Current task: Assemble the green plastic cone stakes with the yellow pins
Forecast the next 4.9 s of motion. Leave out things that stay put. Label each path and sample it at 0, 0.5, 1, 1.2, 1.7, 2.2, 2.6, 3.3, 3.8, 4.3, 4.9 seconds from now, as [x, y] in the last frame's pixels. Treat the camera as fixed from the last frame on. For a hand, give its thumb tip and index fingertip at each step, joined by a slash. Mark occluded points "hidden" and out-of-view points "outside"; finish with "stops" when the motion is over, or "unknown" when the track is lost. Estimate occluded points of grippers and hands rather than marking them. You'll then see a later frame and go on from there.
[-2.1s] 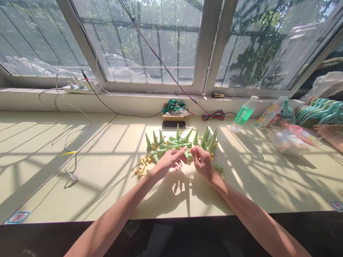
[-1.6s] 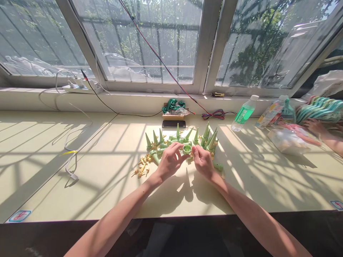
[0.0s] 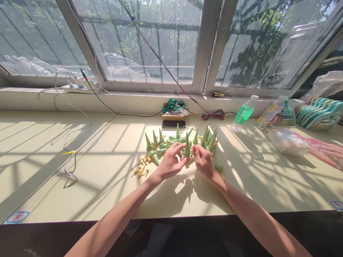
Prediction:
green plastic cone stake: [188, 147] [187, 149] [188, 151] [190, 150] [191, 160] [188, 152] [190, 147] [188, 155] [186, 146] [188, 147] [187, 153]
left hand: [190, 158]/[189, 149] [189, 157]/[190, 149] [185, 156]/[192, 147] [186, 149]/[186, 147] [190, 152]/[186, 160] [190, 156]/[190, 149] [189, 151]/[186, 151] [189, 150]/[188, 160] [191, 157]/[189, 154] [190, 152]/[189, 152] [188, 147]/[185, 165]

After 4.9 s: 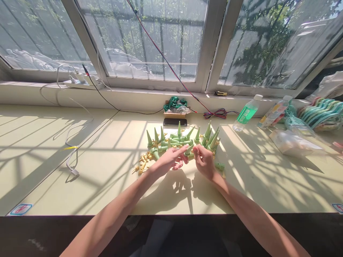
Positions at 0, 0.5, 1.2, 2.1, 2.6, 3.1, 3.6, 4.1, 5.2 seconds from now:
green plastic cone stake: [189, 151] [192, 156] [187, 150] [188, 150] [187, 147] [188, 145] [189, 149] [191, 162] [188, 150]
left hand: [189, 145]/[186, 163] [191, 150]/[187, 158] [190, 155]/[189, 149] [186, 145]/[186, 163] [193, 154]/[189, 155] [190, 152]/[189, 149] [188, 145]/[186, 165] [192, 152]/[186, 154] [187, 144]/[187, 160]

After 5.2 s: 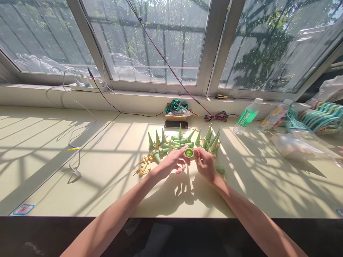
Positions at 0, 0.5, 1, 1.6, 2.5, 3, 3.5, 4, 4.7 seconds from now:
left hand: [188, 146]/[188, 162] [193, 156]/[190, 153] [190, 155]/[190, 151] [190, 149]/[189, 163] [190, 156]/[189, 149] [190, 149]/[187, 154] [192, 153]/[190, 159] [190, 157]/[193, 153] [190, 151]/[188, 163]

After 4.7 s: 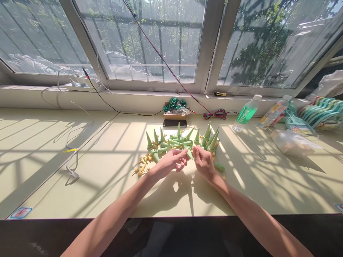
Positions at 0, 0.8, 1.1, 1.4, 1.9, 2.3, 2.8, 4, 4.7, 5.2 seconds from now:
green plastic cone stake: [190, 154] [192, 163] [192, 163] [191, 163] [190, 161] [187, 159] [185, 160] [187, 153] [185, 158] [181, 163]
left hand: [189, 150]/[187, 162] [193, 155]/[186, 161] [193, 155]/[186, 159] [189, 156]/[186, 159] [190, 155]/[186, 158] [190, 150]/[188, 143] [190, 152]/[189, 144] [189, 156]/[191, 152] [187, 156]/[182, 162] [187, 153]/[175, 161]

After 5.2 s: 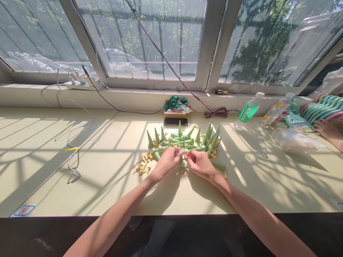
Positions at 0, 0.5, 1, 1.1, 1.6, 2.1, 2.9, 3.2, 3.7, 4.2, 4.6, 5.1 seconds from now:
yellow plastic pin: hidden hidden hidden hidden hidden hidden hidden [162, 142] [173, 146] [185, 149] stops
left hand: [188, 152]/[176, 160] [183, 153]/[178, 161] [186, 150]/[179, 159] [188, 152]/[181, 161] [187, 154]/[182, 162] [151, 156]/[151, 156] [150, 154]/[151, 156] [162, 143]/[162, 145] [183, 149]/[184, 150] [187, 153]/[186, 153] [185, 153]/[187, 152] [183, 151]/[185, 153]
right hand: [186, 156]/[189, 162] [186, 160]/[189, 166] [192, 148]/[194, 156] [193, 147]/[195, 156] [193, 148]/[195, 156] [192, 149]/[190, 151] [192, 150]/[190, 153] [191, 150]/[190, 153] [192, 147]/[190, 151] [186, 152]/[184, 154] [188, 150]/[187, 155] [189, 150]/[187, 153]

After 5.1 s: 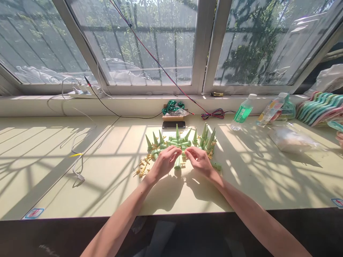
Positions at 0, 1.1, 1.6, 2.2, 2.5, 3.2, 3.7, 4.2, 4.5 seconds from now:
green plastic cone stake: [177, 163] [177, 163] [177, 163] [177, 163] [177, 163] [177, 163] [176, 164] [174, 153] [174, 152]
yellow plastic pin: [183, 166] [183, 166] [183, 166] [183, 166] [183, 166] [183, 167] [183, 169] [179, 151] [179, 150]
left hand: [180, 153]/[182, 155] [180, 154]/[183, 155] [179, 153]/[181, 155] [184, 166]/[181, 161] [183, 164]/[182, 160] [182, 166]/[185, 161] [181, 167]/[186, 163] [178, 155]/[180, 147] [178, 155]/[179, 147]

